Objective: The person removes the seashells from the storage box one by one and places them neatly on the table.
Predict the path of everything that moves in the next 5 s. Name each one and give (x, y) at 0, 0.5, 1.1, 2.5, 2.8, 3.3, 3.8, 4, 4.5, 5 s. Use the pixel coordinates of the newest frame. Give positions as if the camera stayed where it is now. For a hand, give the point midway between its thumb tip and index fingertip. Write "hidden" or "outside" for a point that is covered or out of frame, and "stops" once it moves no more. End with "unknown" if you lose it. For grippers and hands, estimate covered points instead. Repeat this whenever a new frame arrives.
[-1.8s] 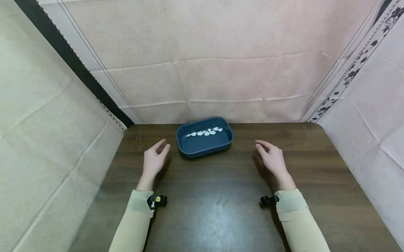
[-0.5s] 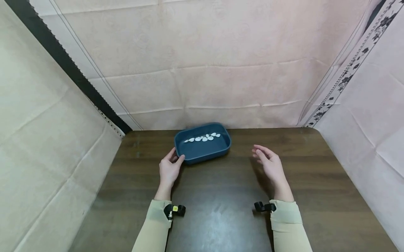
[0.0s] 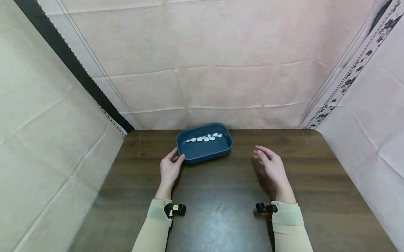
blue storage box: (204, 143) (209, 147) stops
right hand: (257, 148) (244, 147) (222, 141) (218, 143) (217, 144) (217, 145) (217, 145) (216, 145) (214, 142) (218, 142)

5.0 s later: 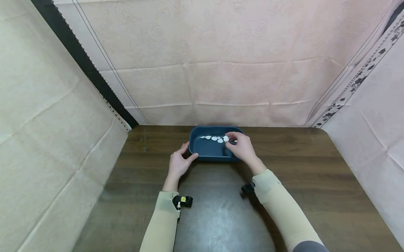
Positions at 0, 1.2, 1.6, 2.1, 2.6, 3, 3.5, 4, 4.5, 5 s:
small white seashell: (226, 139) (249, 146) (251, 157) (249, 162) stops
right hand: (225, 139) (248, 146) (250, 157) (248, 162) stops

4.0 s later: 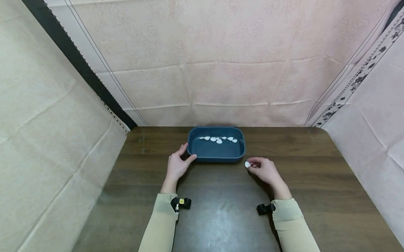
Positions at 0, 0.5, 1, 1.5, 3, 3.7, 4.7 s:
right hand: (246, 165) (247, 165) (247, 165) (247, 165) (239, 144) (220, 145) (213, 139)

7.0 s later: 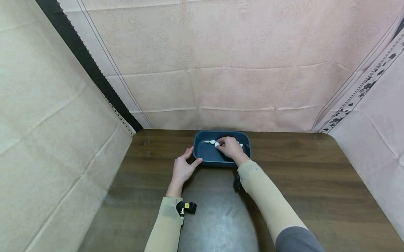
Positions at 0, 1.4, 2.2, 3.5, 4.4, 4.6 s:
small white seashell: (217, 144) (220, 144) (228, 140) (244, 148) (262, 164) (263, 166)
right hand: (215, 144) (218, 144) (227, 141) (242, 148) (260, 164) (261, 168)

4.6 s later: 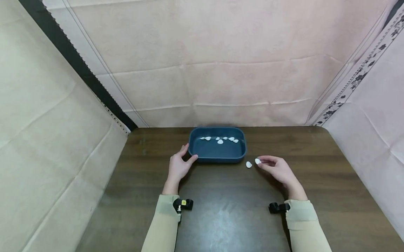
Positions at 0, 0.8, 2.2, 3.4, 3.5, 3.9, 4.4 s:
right hand: (256, 162) (255, 165) (253, 165) (258, 162) (258, 159) (246, 145) (219, 141)

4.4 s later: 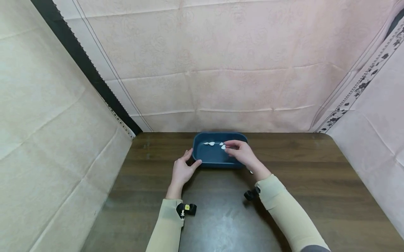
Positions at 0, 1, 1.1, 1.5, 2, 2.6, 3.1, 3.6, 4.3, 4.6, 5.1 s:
small white seashell: (212, 143) (212, 144) (212, 145) (212, 146) (213, 145) (213, 145) (214, 145) (214, 145) (215, 145) (218, 144) (223, 144)
right hand: (223, 146) (210, 147) (211, 147) (211, 149) (214, 144) (213, 145) (212, 146) (212, 146) (213, 146) (216, 144) (221, 144)

